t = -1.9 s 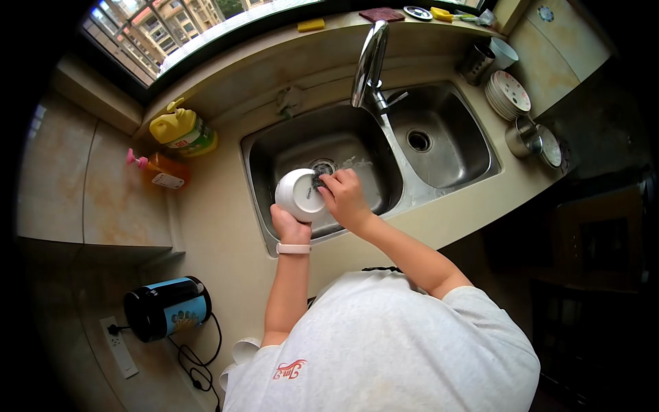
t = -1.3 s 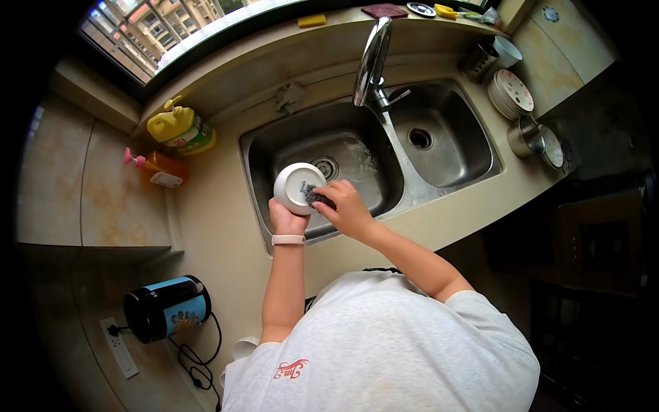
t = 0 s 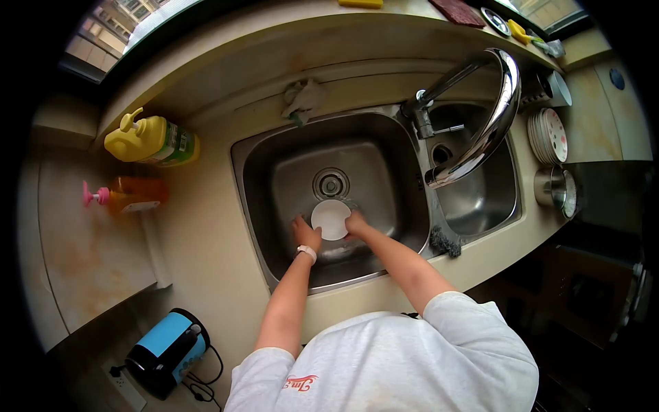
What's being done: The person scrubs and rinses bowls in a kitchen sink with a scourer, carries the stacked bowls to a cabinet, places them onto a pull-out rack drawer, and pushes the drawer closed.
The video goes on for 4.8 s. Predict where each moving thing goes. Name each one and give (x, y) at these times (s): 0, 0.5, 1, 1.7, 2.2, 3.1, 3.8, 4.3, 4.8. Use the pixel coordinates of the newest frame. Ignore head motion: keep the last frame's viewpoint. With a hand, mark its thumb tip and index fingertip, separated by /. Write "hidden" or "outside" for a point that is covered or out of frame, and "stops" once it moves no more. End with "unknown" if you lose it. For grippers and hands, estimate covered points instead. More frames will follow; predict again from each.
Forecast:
white ceramic bowl: (331, 219) (335, 227) (333, 221) (335, 234) (317, 270) (227, 283) (222, 300) stops
white ceramic bowl: (250, 378) (250, 378) (250, 378) (250, 378) (250, 378) (250, 378) (250, 378) (254, 377) (317, 292)
left hand: (316, 228)/(303, 215) (320, 228)/(321, 231) (316, 225)/(320, 226) (311, 250)/(317, 230) (291, 288)/(284, 273) (236, 298)/(249, 302) (235, 335)/(250, 333) (269, 380)/(270, 376) (311, 314)/(318, 310)
right hand: (347, 221)/(344, 220) (348, 232)/(346, 233) (342, 229)/(342, 229) (340, 216)/(330, 210) (326, 253)/(324, 242) (353, 255)/(355, 249) (356, 244)/(357, 241) (361, 244)/(361, 243) (334, 305)/(324, 280)

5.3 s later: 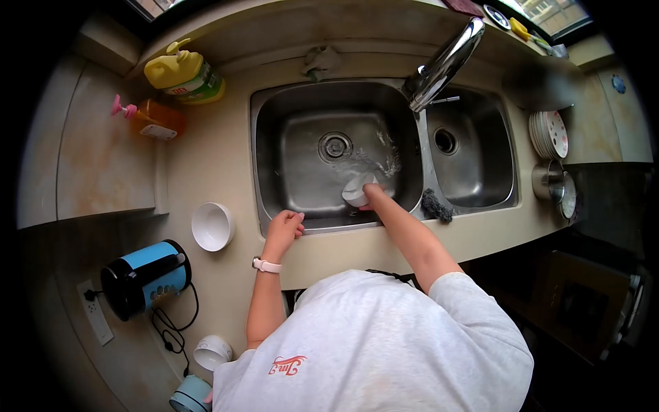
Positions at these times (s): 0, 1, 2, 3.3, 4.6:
white ceramic bowl: (359, 191) (332, 173) (332, 188) (343, 176) (334, 183)
left hand: (301, 214)/(302, 219) (316, 183)/(317, 164) (319, 194)/(319, 185) (318, 164)/(330, 163) (323, 183)/(326, 193)
right hand: (365, 187)/(373, 186) (340, 151)/(342, 148) (340, 173)/(337, 172) (351, 170)/(352, 160) (345, 182)/(345, 188)

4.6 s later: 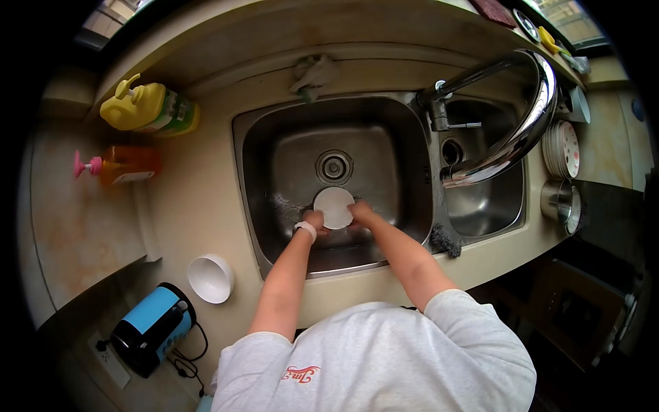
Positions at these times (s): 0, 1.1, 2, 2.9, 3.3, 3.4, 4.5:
white ceramic bowl: (334, 208) (343, 240) (200, 294) (204, 287) stops
white ceramic bowl: (223, 379) (223, 379) (226, 380) (217, 353) (279, 274) (313, 238) (336, 202)
left hand: (322, 207)/(326, 215) (310, 257)/(308, 242) (233, 400)/(234, 406) (221, 387)/(229, 388) (260, 321)/(259, 327) (293, 284)/(285, 291) (319, 228)/(318, 219)
right hand: (346, 206)/(346, 210) (352, 206)/(347, 195) (216, 287)/(223, 289) (217, 283)/(239, 288) (287, 293)/(278, 271) (322, 247)/(316, 231) (348, 214)/(349, 198)

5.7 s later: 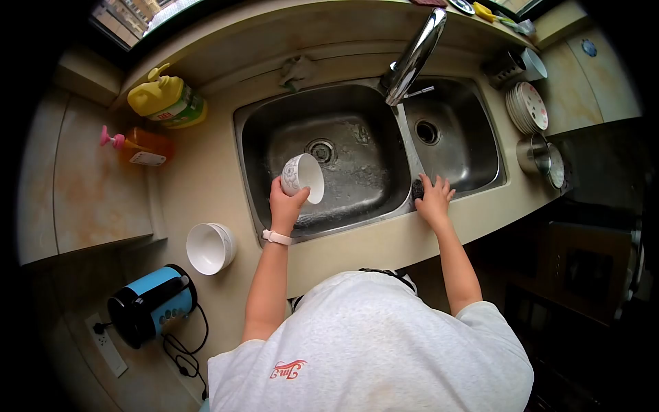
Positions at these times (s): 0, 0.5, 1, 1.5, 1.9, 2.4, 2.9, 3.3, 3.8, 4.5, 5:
steel wool scourer: (419, 190) (322, 184) (305, 165) (315, 194) (317, 188) (381, 187) (359, 198) (328, 179) (342, 180) (430, 191) (430, 191)
white ceramic bowl: (303, 178) (328, 184) (310, 182) (306, 188) (313, 193) (306, 187) (328, 196) (318, 205) (315, 200) (322, 192) (326, 184)
left hand: (306, 188)/(289, 175) (321, 194)/(318, 177) (305, 194)/(300, 180) (303, 198)/(298, 187) (314, 199)/(303, 192) (291, 183)/(302, 183) (308, 187)/(316, 192) (291, 188)/(302, 208) (282, 184)/(296, 198) (327, 209)/(326, 201) (307, 195)/(300, 187)
right hand: (423, 198)/(428, 175) (331, 194)/(324, 177) (309, 178)/(306, 168) (318, 190)/(319, 184) (321, 190)/(318, 182) (382, 183)/(382, 165) (347, 166)/(342, 187) (325, 171)/(334, 179) (341, 166)/(345, 178) (355, 194)/(369, 184) (334, 185)/(334, 186)

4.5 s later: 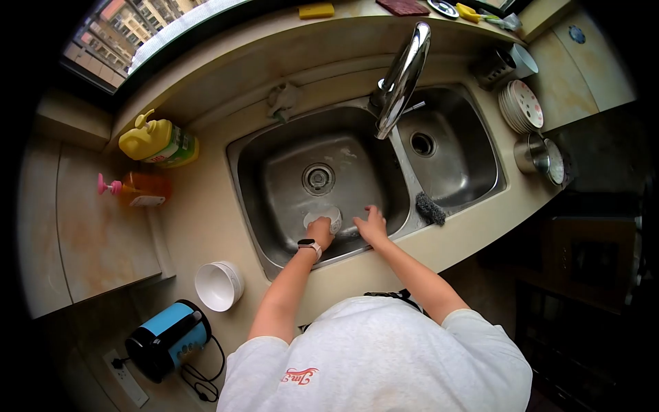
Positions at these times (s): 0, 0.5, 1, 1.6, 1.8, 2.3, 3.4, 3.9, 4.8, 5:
white ceramic bowl: (322, 218) (326, 209) (334, 202) (333, 207) (323, 207) (330, 210) (336, 216) (333, 234) (207, 288) (207, 289)
left hand: (329, 235)/(328, 227) (308, 223)/(300, 215) (317, 225)/(320, 216) (319, 224)/(310, 199) (315, 217)/(315, 216) (320, 212)/(325, 219) (317, 221)/(324, 217) (320, 241)/(327, 245) (257, 402)/(263, 397) (257, 405)/(265, 399)
right hand: (355, 220)/(368, 207) (334, 209)/(334, 209) (345, 213)/(345, 201) (335, 195)/(325, 193) (332, 206)/(329, 199) (336, 205)/(340, 207) (351, 206)/(347, 196) (349, 219)/(344, 213) (222, 286)/(221, 280) (220, 285)/(217, 278)

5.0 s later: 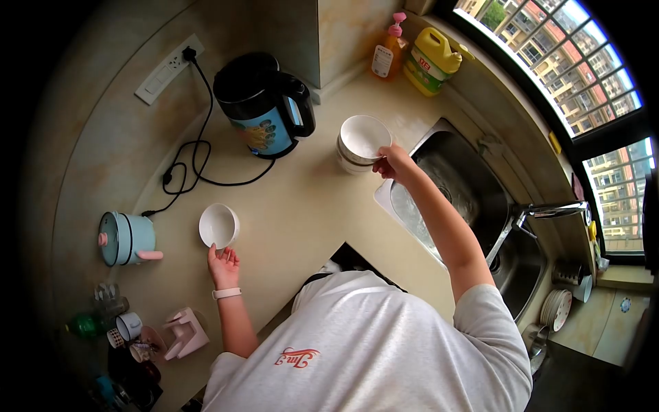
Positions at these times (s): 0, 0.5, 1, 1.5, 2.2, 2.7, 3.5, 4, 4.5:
steel wool scourer: (479, 287) (479, 287) (479, 287) (479, 287) (479, 287) (480, 280) (452, 209) (453, 209) hidden
white ceramic bowl: (218, 227) (226, 218) (398, 195) (448, 220) (437, 210) (455, 188) (468, 221) (460, 227) (451, 213)
left hand: (212, 241)/(220, 248) (225, 236)/(229, 236) (380, 201)/(376, 191) (444, 210)/(443, 219) (435, 209)/(429, 202) (457, 180)/(446, 180) (466, 202)/(464, 211) (460, 210)/(457, 218) (451, 194)/(451, 202)
right hand: (378, 150)/(376, 146) (378, 150)/(375, 157) (428, 196)/(409, 193) (454, 234)/(452, 225) (439, 224)/(435, 224) (485, 279)/(495, 277) (458, 212)/(458, 208) (446, 217)/(445, 216) (447, 204)/(450, 202)

